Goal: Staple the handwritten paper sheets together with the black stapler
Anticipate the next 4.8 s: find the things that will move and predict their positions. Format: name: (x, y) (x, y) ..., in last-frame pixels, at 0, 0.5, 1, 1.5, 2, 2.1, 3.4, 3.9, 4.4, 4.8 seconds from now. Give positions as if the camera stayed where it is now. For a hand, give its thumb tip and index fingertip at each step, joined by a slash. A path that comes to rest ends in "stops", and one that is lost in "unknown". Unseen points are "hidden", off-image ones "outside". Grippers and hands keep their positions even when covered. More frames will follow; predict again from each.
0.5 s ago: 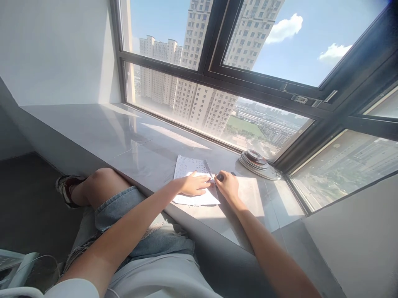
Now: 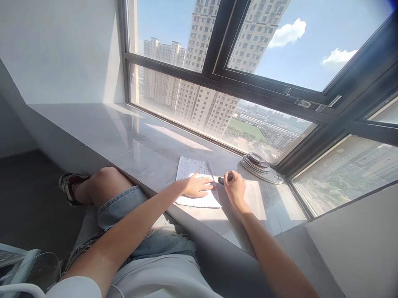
black stapler with orange button: (225, 179) (225, 180) (215, 181) (217, 185) (213, 186) (209, 189) (238, 196) (236, 194) (230, 192) (196, 174)
handwritten paper sheets: (197, 183) (197, 183) (197, 183) (197, 184) (202, 187) (202, 187) (226, 201) (226, 201) (219, 197) (184, 181)
left hand: (208, 193)/(216, 190) (208, 194)/(215, 193) (202, 186)/(202, 192) (193, 172)/(191, 175) (191, 172)/(190, 173) (191, 171)/(190, 174) (190, 173)/(191, 177) (191, 174)/(191, 176) (176, 167)/(179, 167) (163, 161)/(165, 157)
right hand: (227, 174)/(228, 181) (227, 174)/(229, 182) (215, 177)/(218, 183) (214, 182)/(221, 188) (209, 182)/(216, 187) (205, 184)/(212, 189) (227, 184)/(229, 187) (233, 178)/(231, 176) (223, 178)/(220, 173) (191, 163)/(189, 159)

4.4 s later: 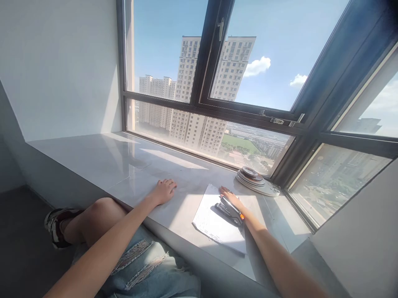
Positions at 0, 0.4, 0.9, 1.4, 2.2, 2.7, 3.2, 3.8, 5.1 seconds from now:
black stapler with orange button: (230, 211) (194, 196) (184, 192) (183, 193) (183, 193) (185, 195) (187, 198) (191, 200) (210, 204)
handwritten paper sheets: (220, 219) (183, 205) (174, 200) (174, 201) (174, 201) (174, 203) (177, 207) (181, 209) (205, 212)
left hand: (174, 190)/(176, 190) (160, 185)/(162, 181) stops
right hand: (222, 196)/(218, 192) (188, 185)/(186, 181) (177, 183)/(174, 180) (177, 183)/(172, 181) (176, 186)/(172, 182) (179, 187)/(173, 185) (180, 191)/(175, 187) (183, 195)/(178, 186) (201, 198)/(195, 190)

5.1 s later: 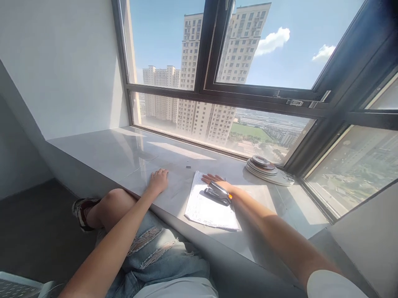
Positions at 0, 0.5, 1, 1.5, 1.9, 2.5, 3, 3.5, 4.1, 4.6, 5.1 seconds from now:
left hand: (166, 176)/(169, 173) (165, 176)/(168, 173) (201, 189)/(205, 184) (199, 192)/(204, 187) (200, 194)/(204, 188) (201, 195)/(205, 188) (202, 194)/(205, 188) (201, 188)/(204, 189) (200, 186)/(204, 186) (200, 184)/(203, 184) (203, 193)/(204, 190)
right hand: (208, 189)/(202, 181) (226, 184)/(223, 185) (221, 198)/(220, 191) (224, 192)/(221, 187) (231, 193)/(224, 188) stops

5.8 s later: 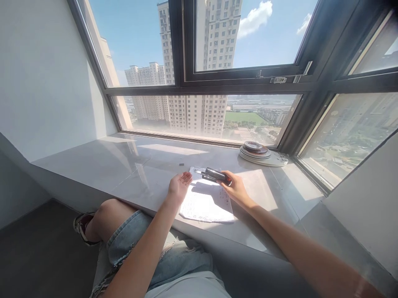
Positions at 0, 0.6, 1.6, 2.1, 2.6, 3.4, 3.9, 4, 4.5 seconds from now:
black stapler with orange button: (215, 176) (210, 179) (205, 186) (206, 185) (206, 183) (214, 178) (214, 180) (213, 181) (211, 183)
thin silver strip of staples: hidden hidden hidden hidden hidden (190, 183) (199, 189) (201, 190) (212, 197)
left hand: (183, 174)/(186, 172) (186, 178)/(195, 179) unknown
right hand: (218, 181)/(218, 177) (218, 182)/(213, 178) (214, 193)/(205, 192) (215, 190)/(205, 190) (216, 189)/(206, 188) (218, 183)/(218, 178) (216, 185)/(216, 181) (215, 186)/(216, 181) (215, 182)/(213, 179)

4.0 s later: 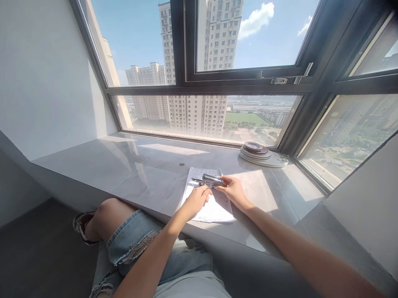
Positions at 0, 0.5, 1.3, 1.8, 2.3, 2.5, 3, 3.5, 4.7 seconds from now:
thin silver strip of staples: (202, 190) (213, 197) (210, 190) (224, 183) (235, 177) (231, 176) stops
left hand: (209, 189)/(211, 196) (210, 189)/(211, 199) (210, 189)/(210, 199) (210, 190)/(210, 199) (210, 192)/(210, 200) (210, 192)/(210, 200) (211, 192)/(208, 201) (182, 166)/(182, 173) (178, 171)/(182, 168)
right hand: (216, 186)/(216, 182) (216, 183)/(214, 179) (213, 190)/(209, 187) (219, 181)/(216, 180) (234, 178)/(234, 179) (235, 180)/(232, 179) (235, 182)/(233, 182) stops

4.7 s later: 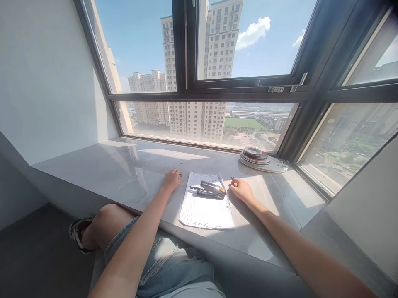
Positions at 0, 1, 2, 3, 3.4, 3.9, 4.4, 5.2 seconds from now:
left hand: (179, 175)/(182, 173) (186, 174)/(188, 175) (194, 184)/(197, 185) (195, 188)/(197, 188) (195, 189)/(197, 188) (195, 189)/(196, 188) (195, 188)/(196, 187) (185, 187)/(192, 183)
right hand: (234, 187)/(232, 188) (233, 185)/(232, 186) (226, 186)/(225, 187) (225, 186)/(224, 187) (225, 186)/(224, 187) (225, 186)/(224, 188) (225, 186)/(224, 188) (223, 182)/(224, 186)

